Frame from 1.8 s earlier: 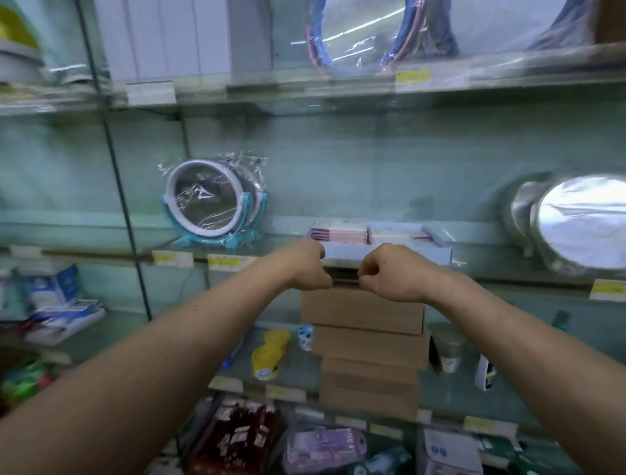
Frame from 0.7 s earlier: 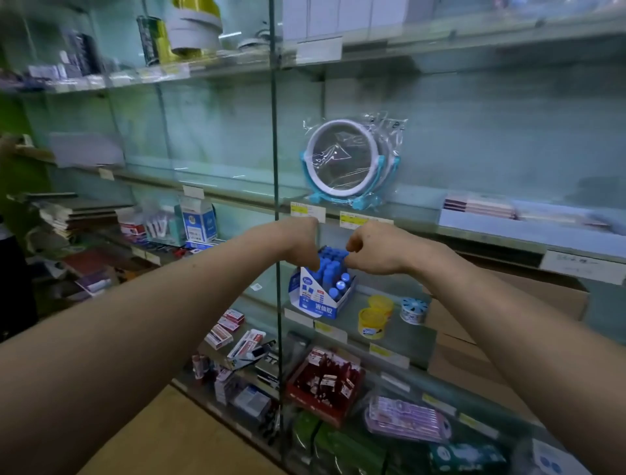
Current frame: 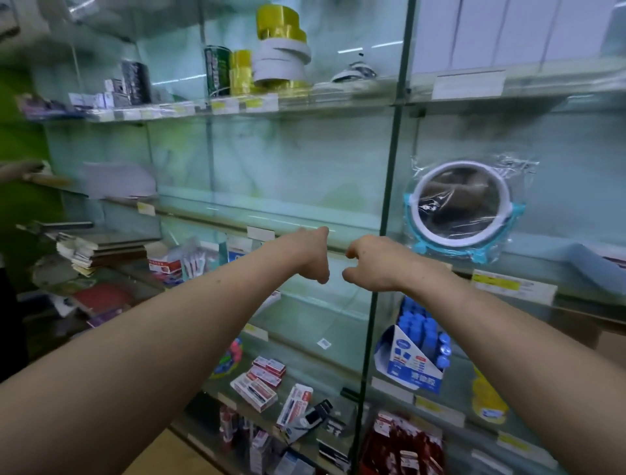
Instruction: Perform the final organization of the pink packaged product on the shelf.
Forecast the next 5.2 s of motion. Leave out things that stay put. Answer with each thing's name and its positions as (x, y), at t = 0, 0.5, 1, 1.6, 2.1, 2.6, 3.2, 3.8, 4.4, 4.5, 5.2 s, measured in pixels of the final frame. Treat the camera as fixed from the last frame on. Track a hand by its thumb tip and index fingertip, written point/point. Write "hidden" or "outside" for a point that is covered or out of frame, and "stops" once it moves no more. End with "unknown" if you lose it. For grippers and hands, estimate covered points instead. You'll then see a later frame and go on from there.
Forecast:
pink cartoon packet: hidden hidden hidden hidden (143, 194) (143, 194) (143, 194) (143, 194) (146, 194) (150, 188) (166, 181)
left hand: (324, 276)/(323, 228) (282, 227)/(285, 198) (268, 209)/(270, 182) (233, 200)/(237, 179) (197, 196)/(202, 177) (191, 192)/(196, 173) (163, 192)/(169, 176) (142, 187)/(149, 172) (142, 192)/(149, 181) (143, 187)/(149, 185) (160, 190)/(160, 186)
right hand: (345, 268)/(349, 258) (306, 220)/(310, 215) (286, 201)/(288, 199) (241, 193)/(246, 187) (205, 190)/(211, 187) (202, 187)/(205, 186) (168, 190)/(173, 189) (146, 191)/(151, 188) (146, 188)/(148, 190) (149, 183)/(152, 186) (167, 182)/(168, 182)

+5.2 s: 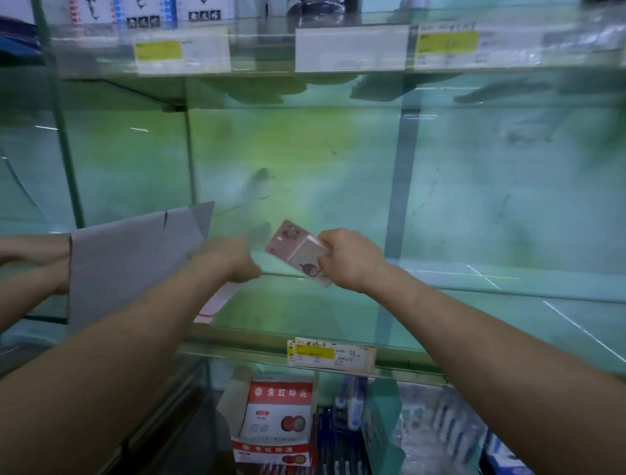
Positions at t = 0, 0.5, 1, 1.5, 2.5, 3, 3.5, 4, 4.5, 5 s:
pink cartoon packet: (301, 251) (314, 260) (314, 265) (403, 262) hidden hidden hidden hidden hidden hidden
pink cartoon packet: (221, 297) (215, 303) (259, 275) (340, 285) hidden hidden hidden hidden hidden hidden
left hand: (259, 268)/(241, 254) (248, 289)/(219, 278) (267, 276)/(239, 254) (362, 272)/(329, 267) unknown
right hand: (324, 257)/(315, 253) (335, 265)/(330, 261) (337, 267)/(332, 267) (433, 268)/(424, 269) unknown

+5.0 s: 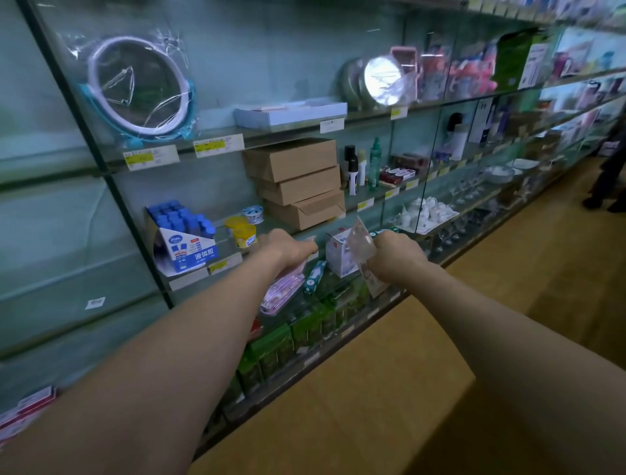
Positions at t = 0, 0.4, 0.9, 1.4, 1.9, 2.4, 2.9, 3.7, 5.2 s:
pink cartoon packet: (364, 255) (362, 213) (347, 185) (349, 156) (369, 104) (341, 64) (302, 69) (293, 76) (286, 103)
pink cartoon packet: (301, 261) (309, 237) (304, 206) (309, 178) (327, 127) (287, 93) (267, 86) (265, 105) (235, 83)
left hand: (318, 243)/(289, 255) (327, 209)/(299, 221) (320, 182)/(298, 195) (326, 153)/(312, 169) (347, 103)/(337, 119) (308, 65)/(293, 82) (286, 50)/(274, 77) (271, 89)/(274, 88) (228, 60)/(232, 63)
right hand: (376, 260)/(381, 260) (372, 220)/(376, 221) (352, 191)/(353, 191) (351, 162)/(349, 163) (361, 115)/(363, 116) (337, 72)/(338, 77) (305, 75)/(304, 80) (296, 91)/(286, 74) (288, 94)/(277, 96)

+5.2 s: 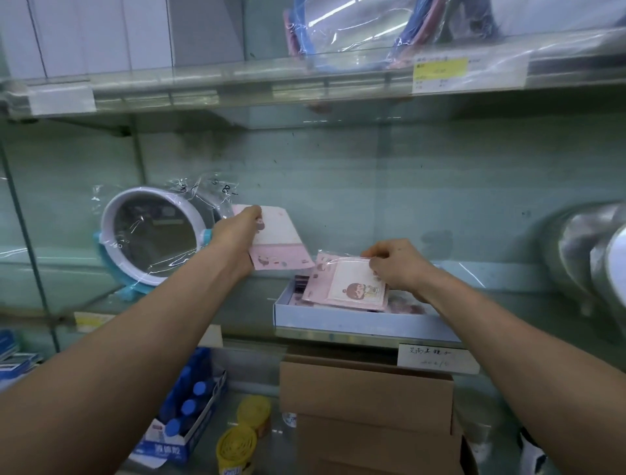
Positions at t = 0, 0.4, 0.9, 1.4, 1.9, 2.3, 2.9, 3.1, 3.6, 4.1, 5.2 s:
pink cartoon packet: (346, 282) (334, 302) (334, 302) hidden hidden hidden hidden hidden hidden hidden hidden
pink cartoon packet: (274, 238) (317, 258) (345, 260) (355, 296) hidden hidden hidden (355, 306) (349, 295) stops
left hand: (263, 211)/(262, 216) (310, 232)/(310, 240) (322, 262)/(328, 252) (362, 301)/(350, 295) (380, 306)/(355, 290) (381, 308)/(352, 302) (379, 307)/(355, 296) (376, 301)/(349, 298) (344, 283)/(342, 270) (347, 279)/(334, 274) (76, 326)/(84, 279)
right hand: (377, 260)/(361, 258) (355, 276)/(342, 282) (372, 244)/(373, 231) (380, 272)/(378, 281) (399, 285)/(391, 293) (398, 287)/(389, 297) (401, 288)/(394, 299) (402, 287)/(396, 298) (406, 291)/(408, 302) (395, 282)/(396, 301) (114, 320)/(116, 322)

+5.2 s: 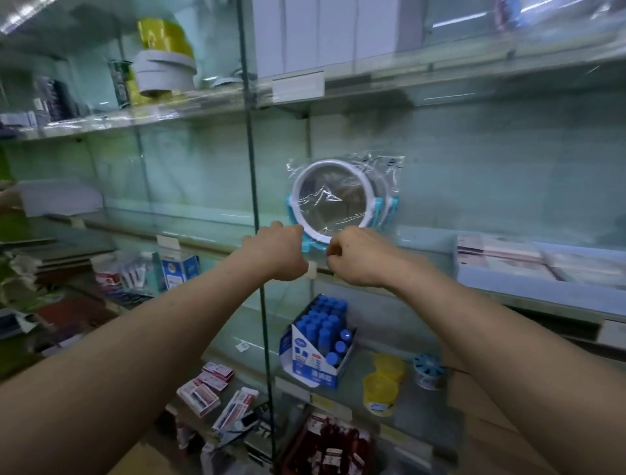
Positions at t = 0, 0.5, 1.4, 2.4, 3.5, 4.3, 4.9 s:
left hand: (302, 260)/(299, 228) (204, 251)/(212, 225) (162, 219)/(167, 202) (113, 209)/(121, 193) (93, 210)/(97, 194) (86, 215)/(89, 212) (83, 193)/(77, 198)
right hand: (335, 258)/(330, 261) (225, 247)/(228, 244) (184, 213)/(181, 212) (124, 205)/(133, 203) (93, 208)/(107, 201) (77, 211)/(78, 207) (86, 205)/(102, 201)

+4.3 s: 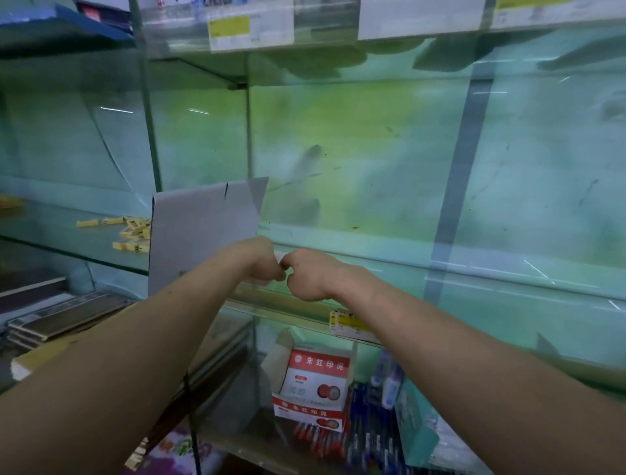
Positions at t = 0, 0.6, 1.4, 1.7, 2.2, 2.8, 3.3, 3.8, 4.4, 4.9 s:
pink cartoon packet in clear wrap: hidden (307, 248) (389, 268) (478, 292) outside hidden hidden hidden hidden hidden
left hand: (282, 275)/(267, 261) (294, 224)/(297, 240) (367, 272)/(353, 237) (489, 311)/(455, 250) outside unknown
right hand: (296, 274)/(272, 257) (321, 259)/(329, 241) (408, 270)/(417, 257) (496, 304)/(507, 261) outside unknown

